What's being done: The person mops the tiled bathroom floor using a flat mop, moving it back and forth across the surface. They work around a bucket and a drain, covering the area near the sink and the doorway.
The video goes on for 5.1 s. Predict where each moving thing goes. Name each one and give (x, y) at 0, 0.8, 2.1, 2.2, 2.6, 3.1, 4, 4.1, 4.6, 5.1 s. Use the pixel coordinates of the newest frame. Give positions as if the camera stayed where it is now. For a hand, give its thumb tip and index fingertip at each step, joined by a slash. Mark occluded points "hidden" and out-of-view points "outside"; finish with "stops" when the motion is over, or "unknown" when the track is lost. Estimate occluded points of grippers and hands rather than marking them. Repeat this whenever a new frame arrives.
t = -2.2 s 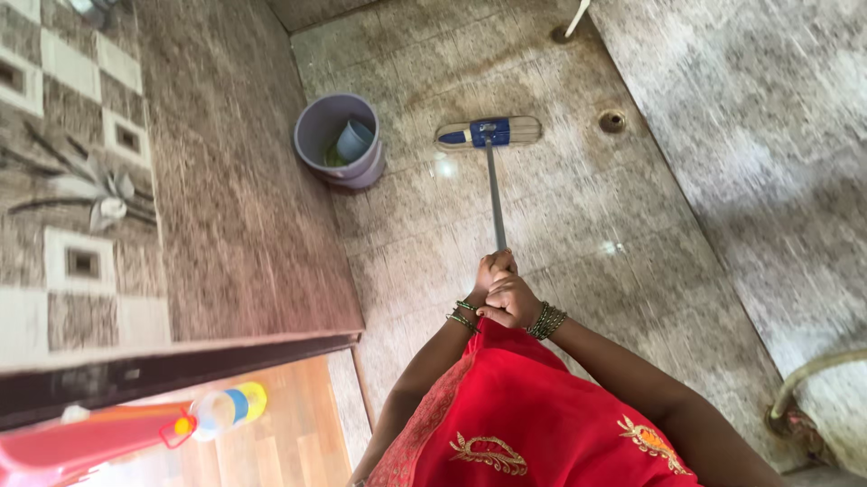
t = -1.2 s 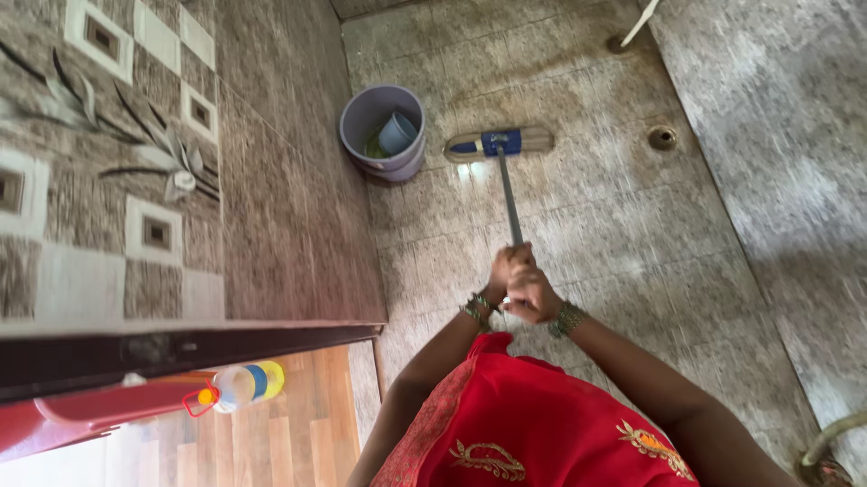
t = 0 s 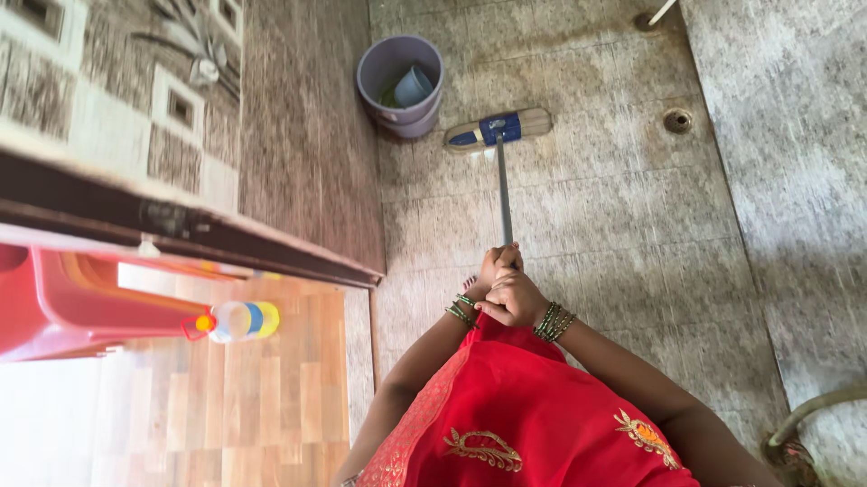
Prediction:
blue flat mop with grey handle: (500, 142) (503, 121) (495, 134) (494, 158) (489, 237) (493, 180) (512, 83) (513, 105) (501, 227) (506, 220)
left hand: (520, 252)/(516, 264) (522, 232)/(519, 236) (519, 246)/(515, 267) (514, 264)/(510, 281) (508, 309)/(506, 315) (516, 276)/(519, 265) (538, 203)/(534, 229) (539, 224)/(536, 248) (521, 330)/(522, 314) (518, 300)/(513, 316)
right hand: (479, 308)/(498, 310) (485, 276)/(493, 279) (474, 299)/(486, 302) (468, 319)/(477, 321) (454, 379)/(480, 386) (467, 322)/(497, 327) (499, 255)/(513, 264) (502, 276)/(514, 284) (473, 376)/(492, 386) (490, 390)/(496, 377)

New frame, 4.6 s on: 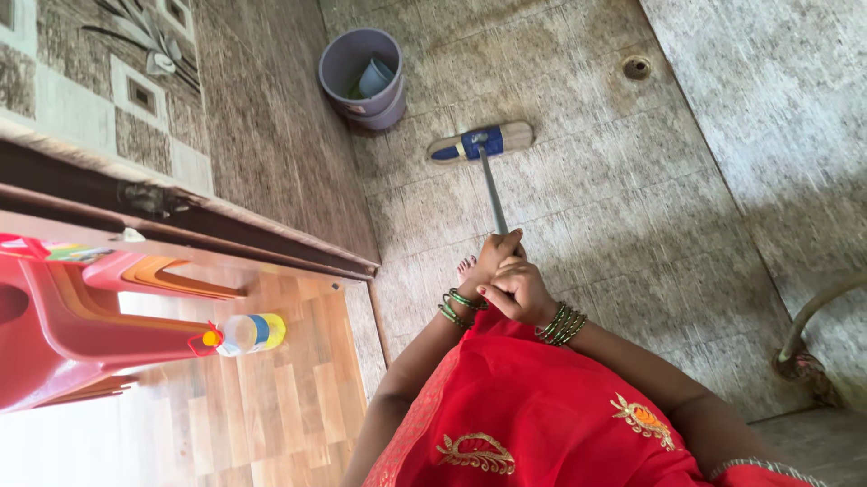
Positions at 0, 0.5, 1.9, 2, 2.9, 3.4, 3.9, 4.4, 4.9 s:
blue flat mop with grey handle: (484, 154) (487, 145) (526, 103) (531, 127) (569, 38) (577, 2) (591, 88) (614, 123) (629, 13)
left hand: (522, 256)/(521, 242) (514, 228)/(512, 247) (570, 213)/(570, 209) (570, 223)/(570, 230) (574, 146)/(569, 155) (586, 97)/(587, 107) (623, 191)/(618, 213) (622, 221)/(616, 238) (621, 116)/(624, 111)
right hand: (482, 290)/(502, 298) (498, 285)/(503, 282) (570, 215)/(570, 239) (575, 234)/(574, 259) (550, 154)/(556, 163) (569, 119)/(569, 134) (625, 205)/(618, 231) (619, 236)/(615, 253) (591, 112)/(597, 124)

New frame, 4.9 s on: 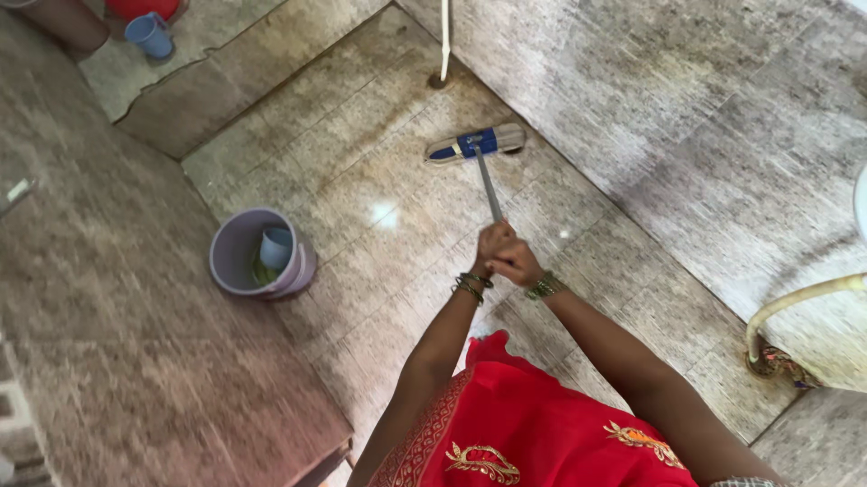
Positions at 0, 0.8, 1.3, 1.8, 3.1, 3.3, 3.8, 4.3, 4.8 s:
blue flat mop with grey handle: (480, 154) (496, 190) (504, 252) (471, 160) (494, 219) (506, 266) (550, 379) (558, 435) (534, 261)
left hand: (519, 239)/(519, 232) (544, 292)/(544, 305) (553, 342)/(549, 336) (517, 253)/(525, 269) (553, 326)/(560, 340) (559, 369)/(564, 387) (563, 471)/outside outside (551, 350)/(550, 370)
right hand: (489, 265)/(501, 269) (527, 340)/(544, 350) (565, 428)/(572, 408) (514, 310)/(534, 310) (549, 389)/(565, 394) (556, 443)/(574, 450) outside outside (534, 425)/(540, 425)

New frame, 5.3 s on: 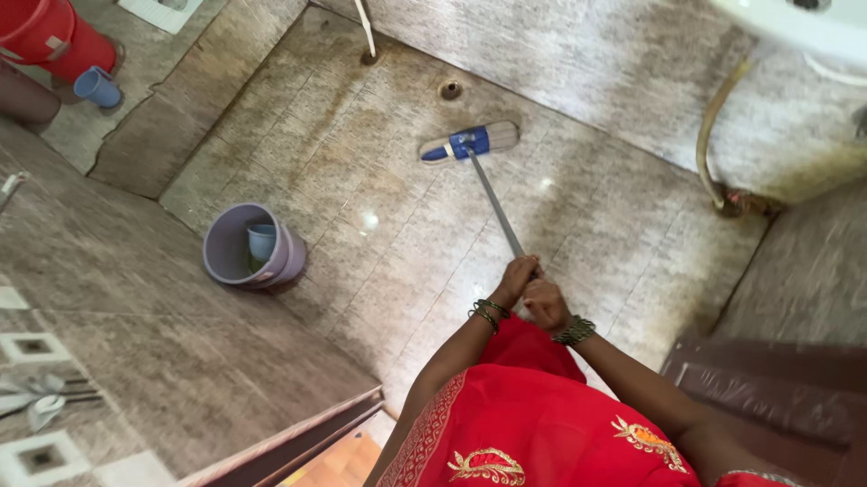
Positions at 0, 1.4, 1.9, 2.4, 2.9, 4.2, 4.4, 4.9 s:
blue flat mop with grey handle: (473, 156) (535, 150) (526, 185) (512, 318) (548, 255) (571, 358) (588, 336) (643, 238)
left hand: (536, 256)/(539, 275) (571, 246)/(570, 262) (562, 292)/(559, 309) (543, 398)/(540, 404) (559, 356)/(555, 365) (585, 424)/(577, 437) (596, 416)/(584, 429) (624, 349)/(613, 363)
right hand: (528, 299)/(533, 312) (557, 276)/(559, 287) (546, 324)/(545, 333) (509, 475)/(511, 472) (524, 395)/(526, 404) outside outside (584, 380)/(590, 393)

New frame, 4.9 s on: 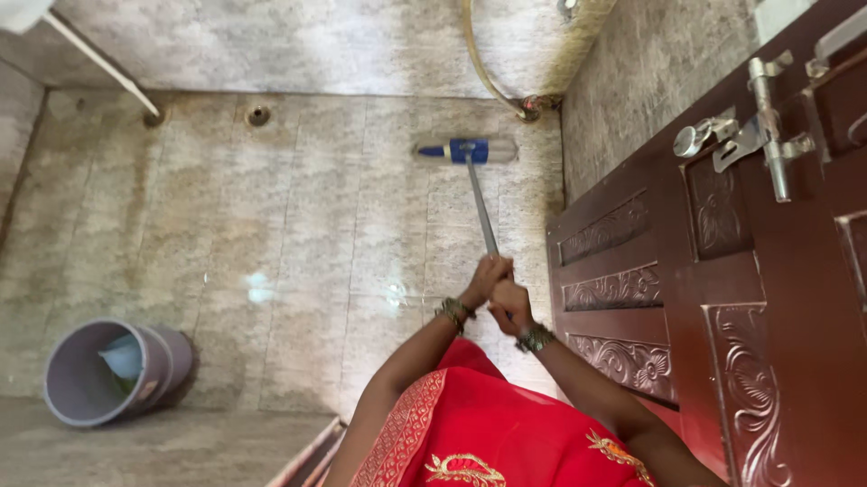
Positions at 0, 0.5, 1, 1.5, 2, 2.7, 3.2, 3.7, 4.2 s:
blue flat mop with grey handle: (470, 164) (489, 205) (519, 343) (527, 321) (490, 188) (542, 364) (526, 321) (518, 189) (538, 260)
left hand: (509, 259)/(508, 276) (526, 323)/(520, 344) (601, 428)/(590, 445) (650, 382)/(647, 381) (563, 268)/(562, 287) (627, 434)/(622, 443) (620, 390)/(617, 387) (575, 285)/(572, 303) (601, 373)/(591, 386)
right hand: (488, 299)/(498, 307) (501, 378)/(515, 386) outside outside (557, 322)/(567, 329) outside outside (558, 345)/(574, 343) (580, 432)/(595, 441)

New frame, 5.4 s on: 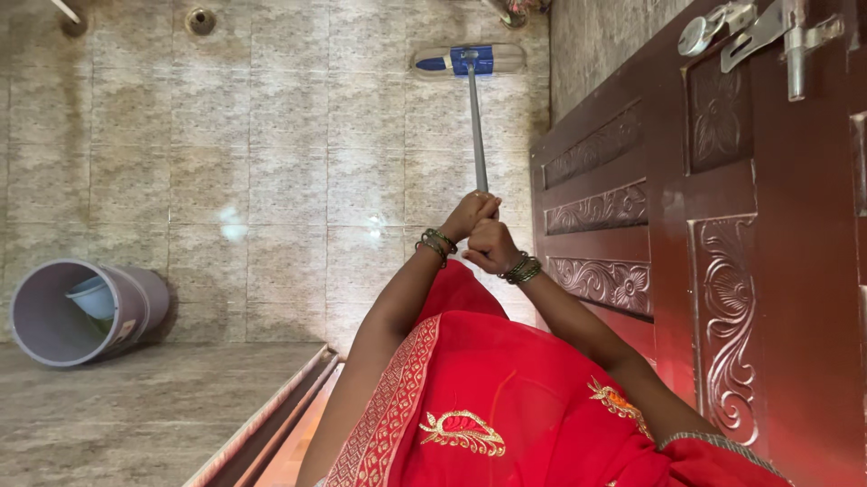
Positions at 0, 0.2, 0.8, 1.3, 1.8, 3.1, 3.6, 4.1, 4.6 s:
blue flat mop with grey handle: (471, 74) (464, 75) (466, 243) (467, 159) (457, 51) (459, 165) (437, 74) (467, 185) (492, 279)
left hand: (500, 198)/(491, 217) (498, 214)/(490, 233) (535, 329)/(518, 347) (518, 296)/(501, 305) (488, 161)/(484, 184) (531, 267)/(516, 277) (470, 186)/(473, 188) (521, 297)/(511, 306) (537, 355)/(541, 342)
right hand: (462, 254)/(483, 254) (463, 267)/(478, 270) (518, 457)/(517, 428) (474, 357)/(495, 354) (454, 218)/(469, 220) (504, 338)/(515, 334) (437, 229)/(458, 233) (492, 349)/(503, 359) (523, 476)/(537, 459)

